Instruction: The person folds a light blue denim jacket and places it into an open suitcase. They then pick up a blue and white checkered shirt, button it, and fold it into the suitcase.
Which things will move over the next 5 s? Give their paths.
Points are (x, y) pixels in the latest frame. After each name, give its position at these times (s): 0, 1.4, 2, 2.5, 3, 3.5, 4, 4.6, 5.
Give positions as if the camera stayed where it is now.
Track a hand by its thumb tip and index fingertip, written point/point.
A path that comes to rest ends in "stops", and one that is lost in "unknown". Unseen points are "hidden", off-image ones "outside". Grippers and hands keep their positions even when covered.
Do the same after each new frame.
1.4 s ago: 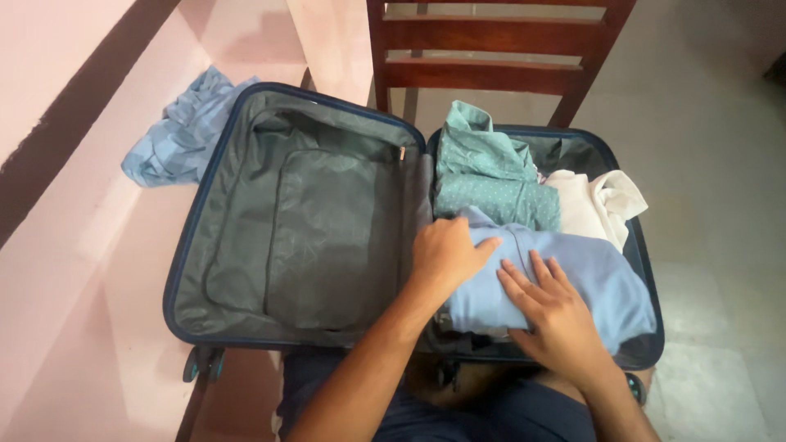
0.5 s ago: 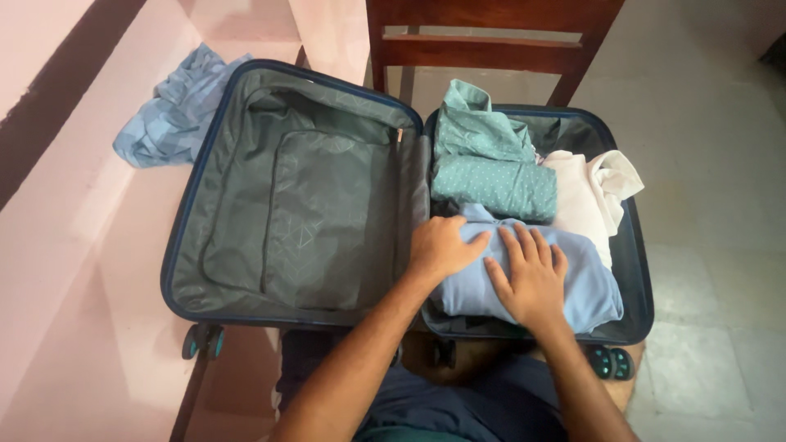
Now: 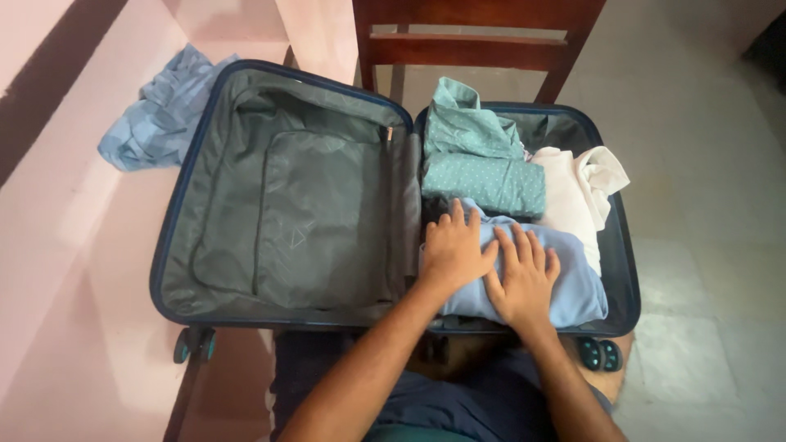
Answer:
folded light blue jacket: (518, 273) (510, 268) (500, 270) (504, 271) (500, 268) (505, 269) (515, 268) stops
teal dotted shirt: (476, 157) (476, 157) (469, 159) (476, 143) (485, 179) (471, 173) (475, 174) stops
left hand: (496, 245)/(472, 208) (474, 224)/(454, 218) (472, 224)/(454, 221) (472, 225)/(455, 219) (472, 225)/(455, 220) (472, 226)/(452, 217) (468, 224)/(457, 215) (471, 219)/(456, 211) (471, 218)/(456, 215)
right hand: (486, 267)/(499, 230) (496, 241)/(500, 225) (481, 202)/(467, 171) (495, 161)/(485, 143) (475, 154)/(469, 153) (461, 139)/(473, 129) (432, 177)/(465, 151) (439, 160)/(473, 138) (452, 167)/(489, 145)

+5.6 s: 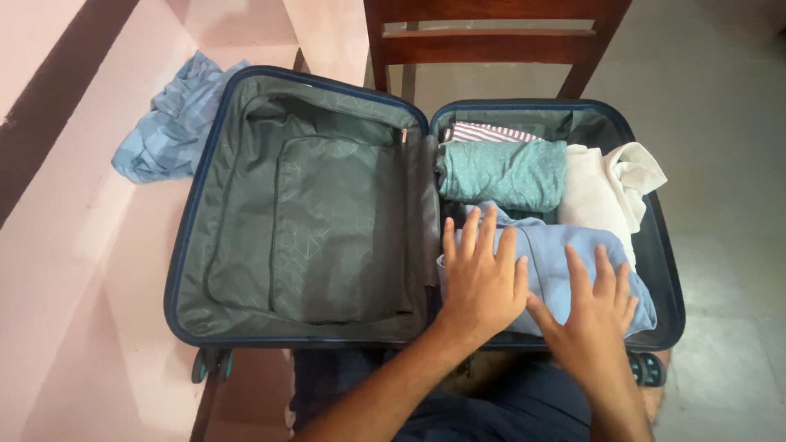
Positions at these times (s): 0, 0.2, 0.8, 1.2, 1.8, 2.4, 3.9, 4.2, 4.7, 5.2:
folded light blue jacket: (547, 270) (545, 276) (531, 274) (523, 275) (532, 277) stops
blue and white checkered shirt: (172, 125) (172, 125) (172, 125) (172, 125) (172, 125) (172, 125) (172, 128) (181, 118) (208, 49) (512, 237)
left hand: (523, 259)/(505, 223) (511, 255)/(493, 213) (497, 254)/(483, 215) (493, 249)/(485, 218) (491, 243)/(484, 217) (241, 91)/(218, 88) (204, 148)/(190, 135) (189, 125)/(171, 117) (259, 24)/outside (471, 286)/(511, 270)
right hand: (529, 295)/(569, 249) (520, 253)/(547, 223) (533, 252)/(567, 231) (542, 248)/(582, 229) (501, 241)/(541, 211) (478, 236)/(501, 216) (479, 244)/(503, 222) (478, 243)/(503, 220) (475, 240)/(501, 219) (471, 252)/(491, 227)

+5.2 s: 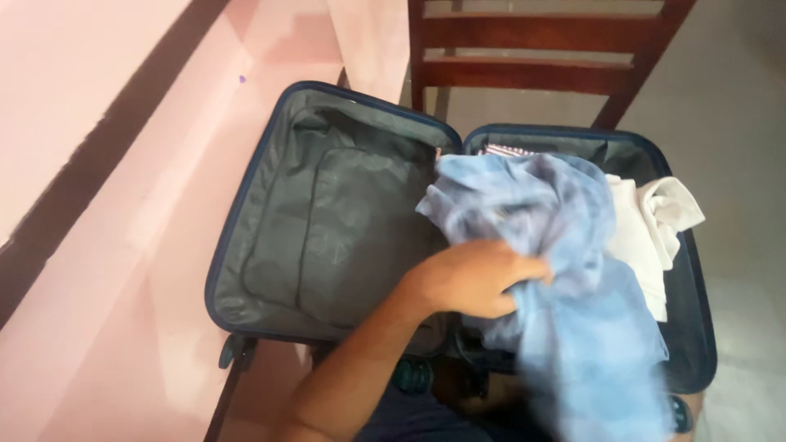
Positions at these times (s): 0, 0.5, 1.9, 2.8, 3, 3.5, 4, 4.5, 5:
blue and white checkered shirt: (547, 252) (536, 246) (583, 262) (578, 244) (579, 233) (579, 228) (542, 237) (522, 209) (521, 219)
left hand: (503, 295)/(544, 284) (461, 204)/(454, 193) (577, 176)/(598, 148) (494, 227)/(500, 202) (481, 225)/(462, 201) (353, 146)/(335, 151) (346, 89)/(339, 82) (478, 247)/(460, 246) (462, 286)/(457, 266)
right hand: (502, 265)/(523, 242) (503, 274)/(508, 256) (626, 274)/(668, 275) (695, 225)/(705, 212) (694, 210)/(713, 201) outside (773, 156)/outside (594, 269)/(623, 272) (561, 283)/(568, 298)

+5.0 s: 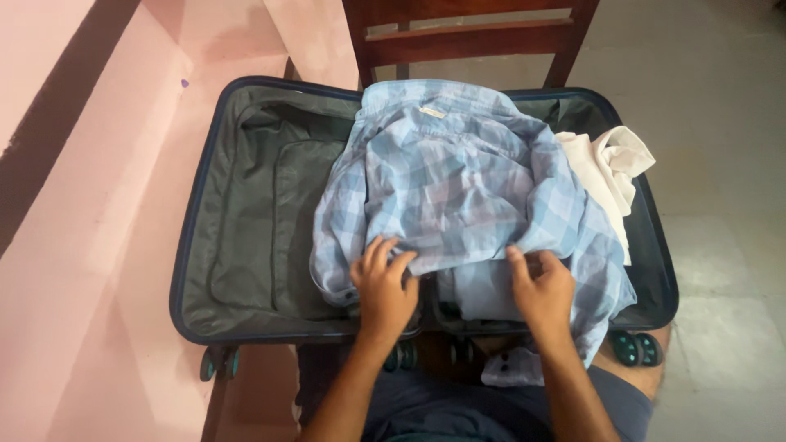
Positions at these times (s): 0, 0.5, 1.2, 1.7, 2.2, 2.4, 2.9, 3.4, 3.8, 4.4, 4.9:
blue and white checkered shirt: (467, 196) (496, 215) (467, 215) (468, 222) (462, 225) (460, 225) (456, 227) (458, 223) (456, 222) (452, 223) (455, 228)
left hand: (417, 270)/(409, 250) (353, 168)/(329, 151) (379, 309)/(349, 256) (282, 267)/(295, 247) (317, 274)/(306, 264) (344, 304)/(313, 278) (282, 277)/(268, 255) (358, 336)/(380, 335) (440, 403)/(453, 374) (417, 368)/(418, 356) (439, 407)/(442, 394)
right hand: (512, 253)/(521, 267) (698, 226)/(654, 213) (540, 337)/(597, 299) (687, 298)/(706, 291) (631, 336)/(663, 336) (638, 322)/(658, 320) (668, 329)/(676, 307) (621, 325)/(617, 308) (532, 314)/(562, 290) (448, 328)/(430, 338) (466, 311)/(459, 305)

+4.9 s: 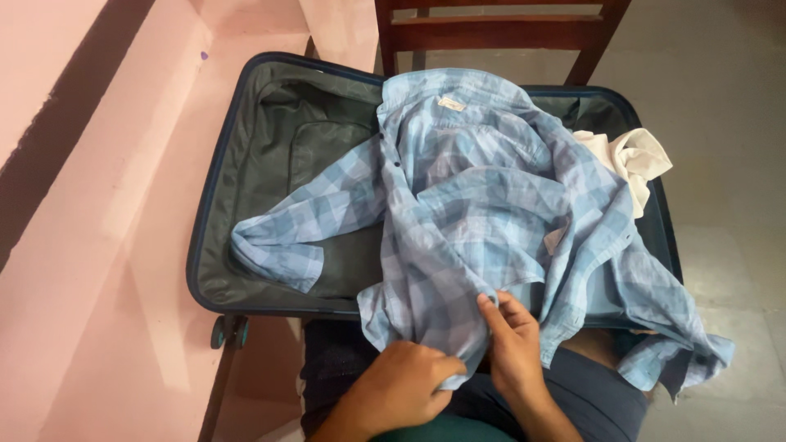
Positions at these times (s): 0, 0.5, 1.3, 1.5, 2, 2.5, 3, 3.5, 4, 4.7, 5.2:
blue and white checkered shirt: (479, 219) (476, 218) (488, 215) (484, 215) (487, 212) (495, 211) (472, 204) (473, 202) (473, 202) (474, 194) (474, 201)
left hand: (454, 394)/(458, 381) (473, 322)/(465, 316) (440, 270)/(441, 259) (439, 268)/(445, 264) (438, 266)/(445, 264) (433, 262)/(439, 263) (442, 269)/(445, 265) (436, 262)/(442, 261) (435, 262)/(442, 262) (433, 246)/(440, 245) (428, 248)/(434, 250)
right hand: (484, 302)/(477, 296) (477, 312)/(470, 306) (588, 299)/(621, 295) (591, 289)/(581, 306) (641, 285)/(641, 283) (710, 275)/(704, 267) (464, 278)/(461, 274) (472, 293)/(468, 279) (509, 276)/(502, 271) (471, 252)/(474, 244) (534, 271)/(534, 277)

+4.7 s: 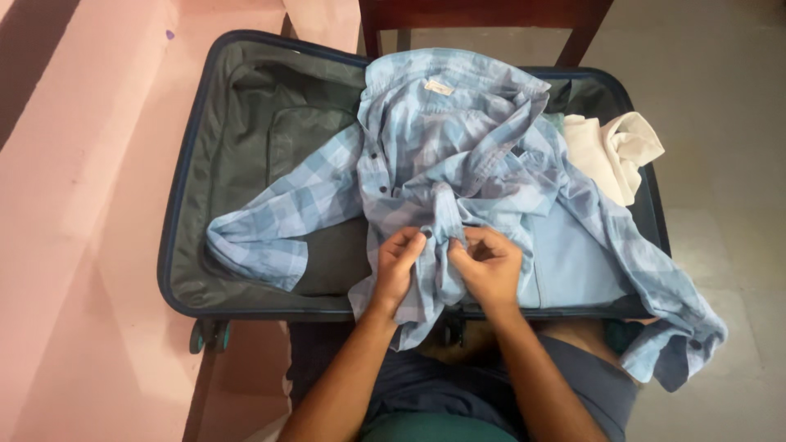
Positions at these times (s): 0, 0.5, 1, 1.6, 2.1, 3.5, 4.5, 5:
left hand: (420, 239)/(427, 238) (415, 241)/(421, 243) (422, 240)/(429, 244) (440, 250)/(437, 245) (437, 249)/(425, 254) (441, 254)/(425, 260) (443, 254)/(433, 252) (447, 255)/(476, 243)
right hand: (459, 244)/(462, 236) (523, 264)/(523, 271) (650, 232)/(638, 231) (460, 246)/(459, 240) (451, 248)/(461, 241) (455, 255)/(460, 245) (455, 258)/(459, 247) (461, 260)/(471, 249)

